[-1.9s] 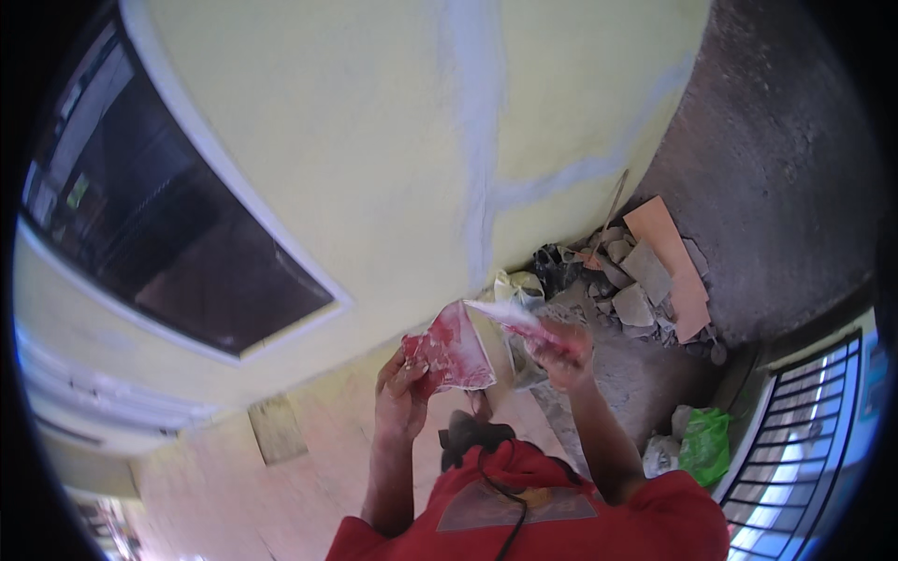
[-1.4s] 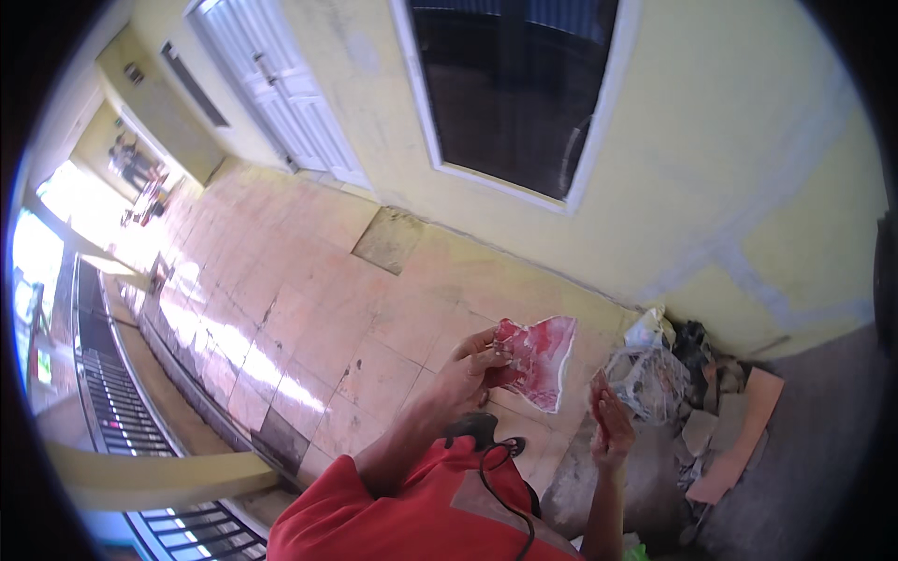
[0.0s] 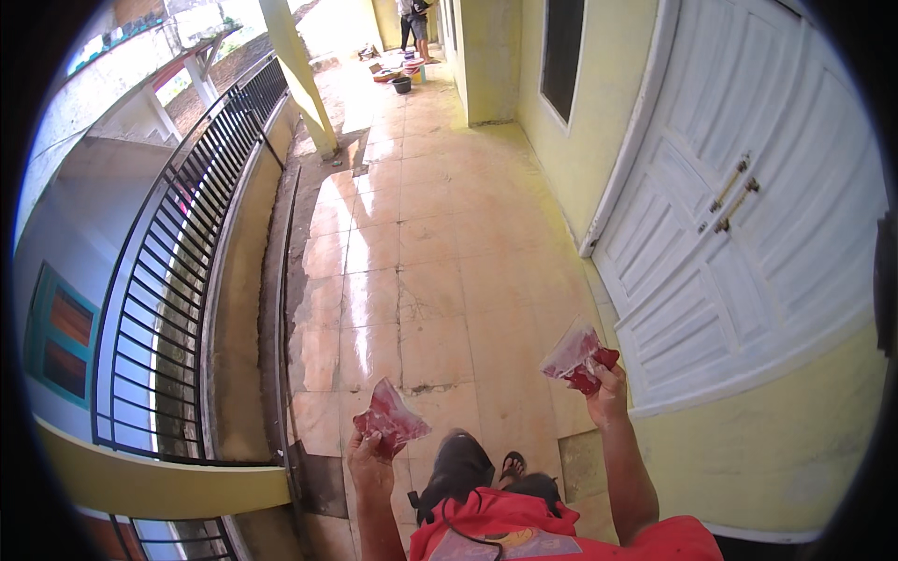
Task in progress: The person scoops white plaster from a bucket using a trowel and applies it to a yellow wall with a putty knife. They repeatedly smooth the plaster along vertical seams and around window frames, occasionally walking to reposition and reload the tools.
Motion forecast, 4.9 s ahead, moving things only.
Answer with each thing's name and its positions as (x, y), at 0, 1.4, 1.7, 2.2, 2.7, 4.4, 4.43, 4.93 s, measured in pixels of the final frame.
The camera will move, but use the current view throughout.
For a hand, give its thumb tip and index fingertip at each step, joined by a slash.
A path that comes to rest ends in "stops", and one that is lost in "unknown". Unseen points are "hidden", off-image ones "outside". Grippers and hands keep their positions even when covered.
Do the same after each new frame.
red plastic putty scraper: (389, 421) (364, 96) (368, 71) (368, 55) (364, 54) (400, 64) stops
red plastic putty scraper: (579, 359) (427, 66) (434, 68) (418, 44) (405, 41) (409, 62) stops
left hand: (375, 435)/(372, 418) (360, 97)/(358, 96) (364, 71)/(363, 71) (364, 55)/(363, 55) (361, 54)/(361, 54) (399, 63)/(397, 65) stops
right hand: (595, 362)/(588, 353) (431, 63)/(430, 64) (437, 65)/(438, 67) (420, 43)/(420, 44) (407, 40)/(407, 41) (412, 61)/(411, 62) stops

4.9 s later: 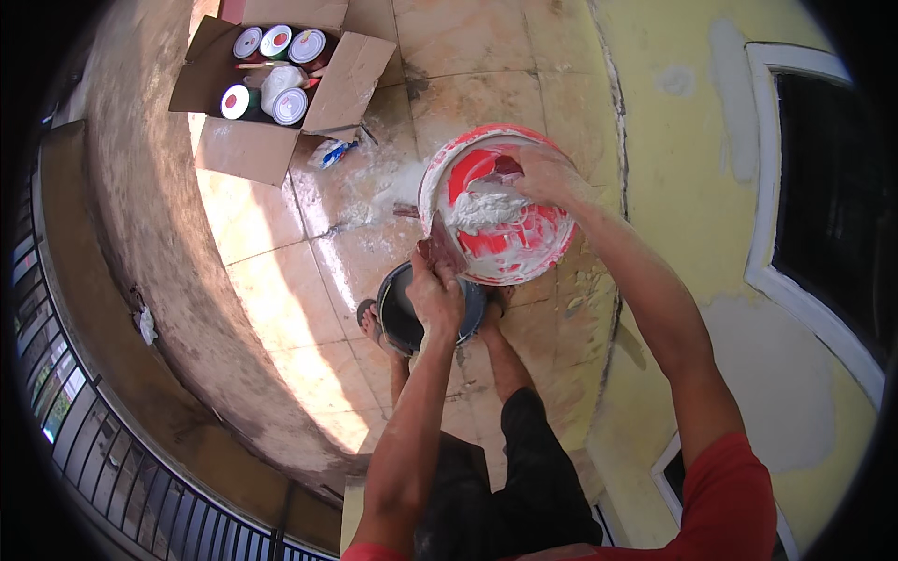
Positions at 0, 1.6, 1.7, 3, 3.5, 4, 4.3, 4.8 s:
red plastic putty scraper: (441, 248) (494, 264) (497, 264) (501, 267) (501, 282) (492, 290) (521, 328) (593, 448)
red plastic putty scraper: (497, 175) (601, 214) (595, 209) (602, 293) (559, 303) (578, 300) (614, 356) (633, 470)
left hand: (438, 261)/(424, 245) (481, 261)/(479, 228) (484, 265)/(481, 230) (485, 272)/(482, 234) (486, 286)/(482, 243) (473, 317)/(465, 258) (503, 366)/(499, 290) (560, 486)/(596, 426)
right hand: (515, 180)/(503, 158) (604, 253)/(603, 234) (605, 226)/(599, 209) (593, 308)/(600, 289) (556, 319)/(562, 303) (586, 322)/(585, 295) (614, 373)/(620, 348) (628, 481)/(637, 465)

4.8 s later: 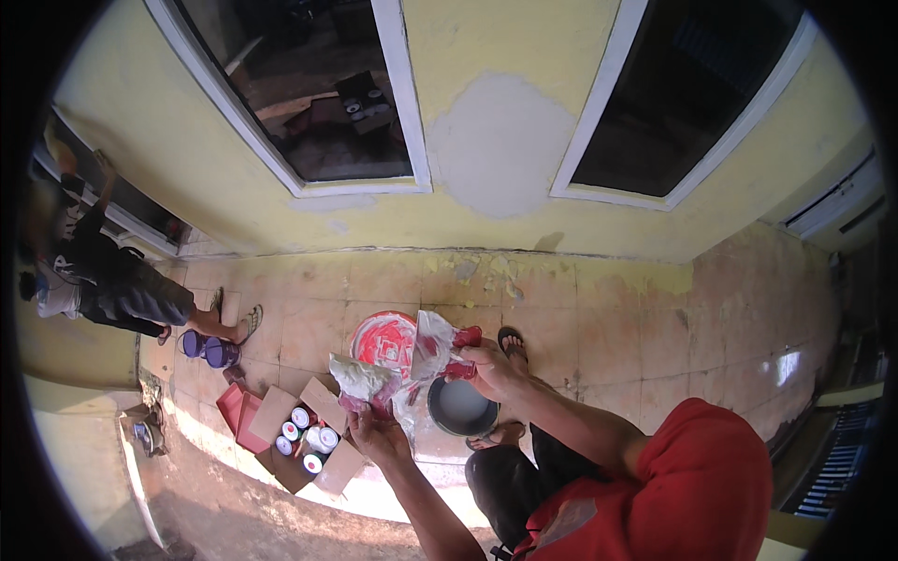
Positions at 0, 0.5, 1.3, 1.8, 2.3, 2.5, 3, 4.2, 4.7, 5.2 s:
red plastic putty scraper: (365, 391) (374, 388) (358, 411) (353, 419) (346, 405) (349, 398) (357, 358) (386, 298) (405, 289) (419, 282)
red plastic putty scraper: (443, 349) (447, 346) (429, 368) (395, 381) (382, 372) (402, 368) (401, 347) (430, 180) (452, 211) (440, 173)
left hand: (364, 409)/(348, 391) (370, 413)/(353, 395) (355, 432)/(337, 414) (341, 433)/(324, 414) (349, 411)/(336, 400) (352, 404)/(338, 393) (355, 375)/(341, 360) (394, 309)/(393, 298) (396, 298)/(393, 286) (411, 292)/(408, 280)
right hand: (458, 350)/(448, 343) (455, 344)/(451, 340) (435, 363)/(426, 357) (402, 381)/(392, 365) (388, 367)/(378, 358) (401, 360)/(392, 355) (419, 339)/(401, 327) (425, 177)/(441, 175) (453, 212)/(463, 204) (444, 166)/(451, 165)

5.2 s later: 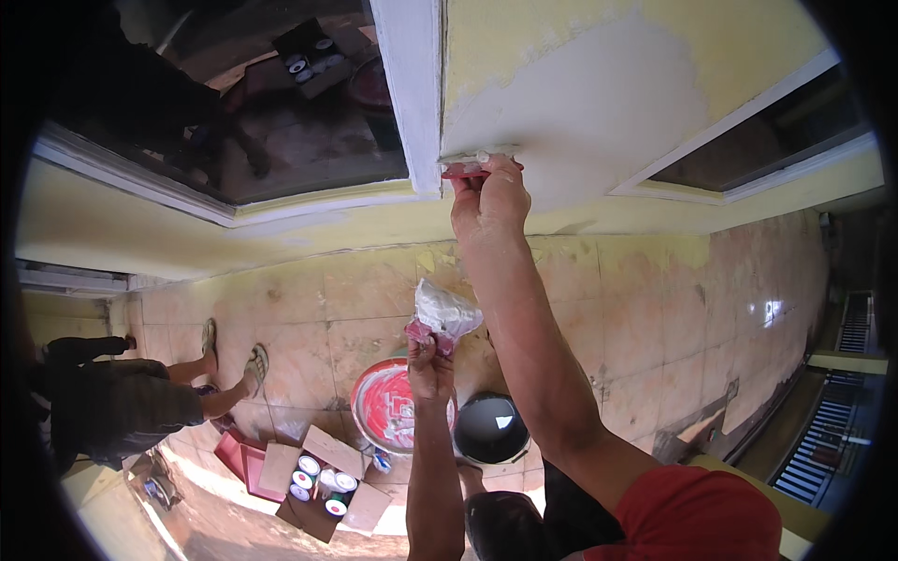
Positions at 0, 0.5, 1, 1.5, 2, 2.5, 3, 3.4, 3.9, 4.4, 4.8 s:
red plastic putty scraper: (441, 323) (436, 334) (402, 373) (401, 377) (396, 375) (407, 394) (423, 412) (467, 432) (559, 544) (477, 463) (484, 441)
red plastic putty scraper: (476, 165) (579, 159) (490, 237) (497, 197) (502, 220) (517, 162) (622, 9) (674, 366) (666, 468) (613, 431) (641, 474)
left hand: (432, 341)/(422, 319) (430, 358)/(415, 333) (399, 394)/(380, 370) (399, 401)/(383, 376) (393, 398)/(375, 375) (403, 424)/(385, 393) (409, 444)/(391, 411) (428, 458)/(420, 415) outside/(501, 518) (443, 499)/(421, 454) (457, 476)/(434, 434)
right hand: (484, 154)/(493, 149) (605, 181)/(609, 155) (492, 243)/(497, 226) (500, 202)/(508, 188) (503, 222)/(505, 217) (525, 157)/(525, 156) (662, 21)/(643, 6) (688, 406)/(691, 371) (690, 512)/(668, 494) (647, 445)/(632, 406) (669, 484)/(657, 453)

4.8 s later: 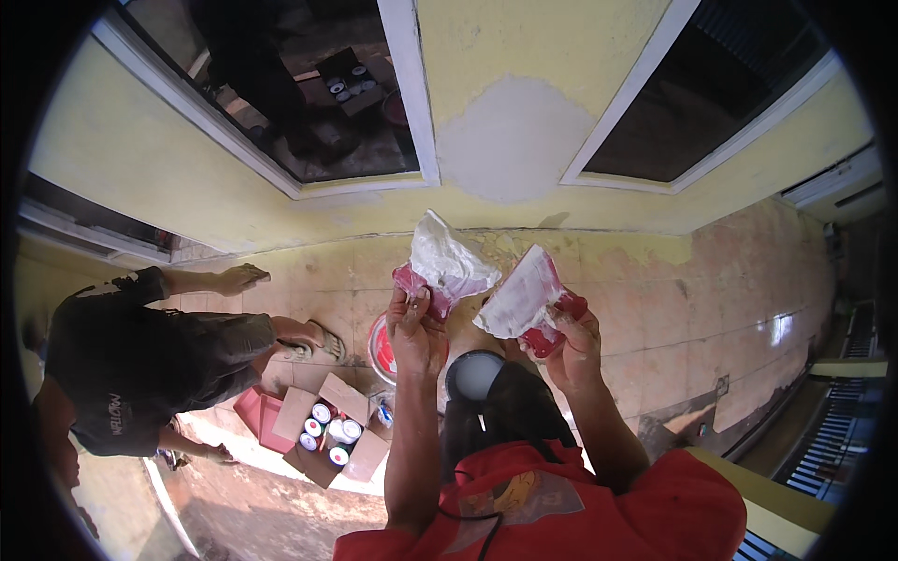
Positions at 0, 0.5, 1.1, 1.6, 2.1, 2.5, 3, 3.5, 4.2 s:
red plastic putty scraper: (441, 272) (412, 296) (357, 366) (367, 351) (382, 332) (385, 335) (384, 338) (386, 336) (390, 333)
red plastic putty scraper: (532, 302) (508, 290) (379, 331) (414, 329) (422, 341) (426, 346) (420, 340) (439, 333) (425, 340)
left hand: (425, 291)/(416, 267) (400, 319)/(388, 298) (348, 378)/(342, 365) (365, 359)/(358, 350) (381, 347)/(373, 342) (385, 352)/(373, 341) (386, 356)/(378, 343) (391, 350)/(378, 340) (393, 348)/(386, 339)
right hand: (553, 311)/(543, 291) (525, 296)/(516, 275) (378, 333)/(381, 323) (411, 325)/(411, 324) (424, 334)/(423, 333) (428, 336)/(426, 339) (424, 337)/(424, 339) (445, 327)/(444, 328) (425, 336)/(429, 339)

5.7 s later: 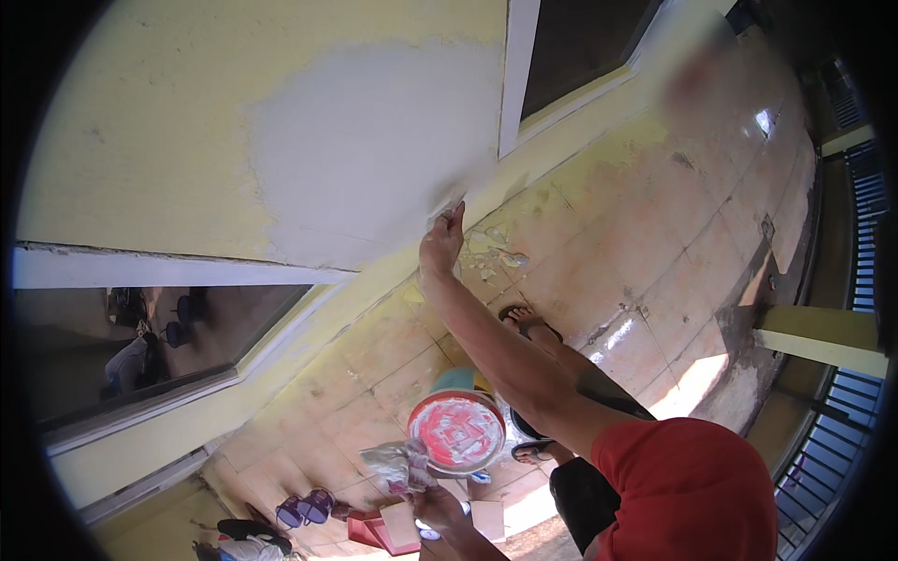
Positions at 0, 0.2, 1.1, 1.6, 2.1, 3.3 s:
red plastic putty scraper: (398, 468) (400, 467) (384, 496) (399, 509) (392, 511) (374, 536)
red plastic putty scraper: (445, 212) (405, 209) (406, 146) (434, 245) (413, 267) (349, 245)
left hand: (414, 490)/(397, 476) (416, 492)/(401, 475) (400, 517)/(389, 501) (424, 523)/(406, 513) (413, 522)/(406, 513) outside/(382, 546)
right hand: (449, 215)/(462, 202) (407, 233)/(428, 208) (392, 152)/(411, 137) (428, 247)/(440, 231) (420, 272)/(430, 255) (364, 262)/(363, 223)

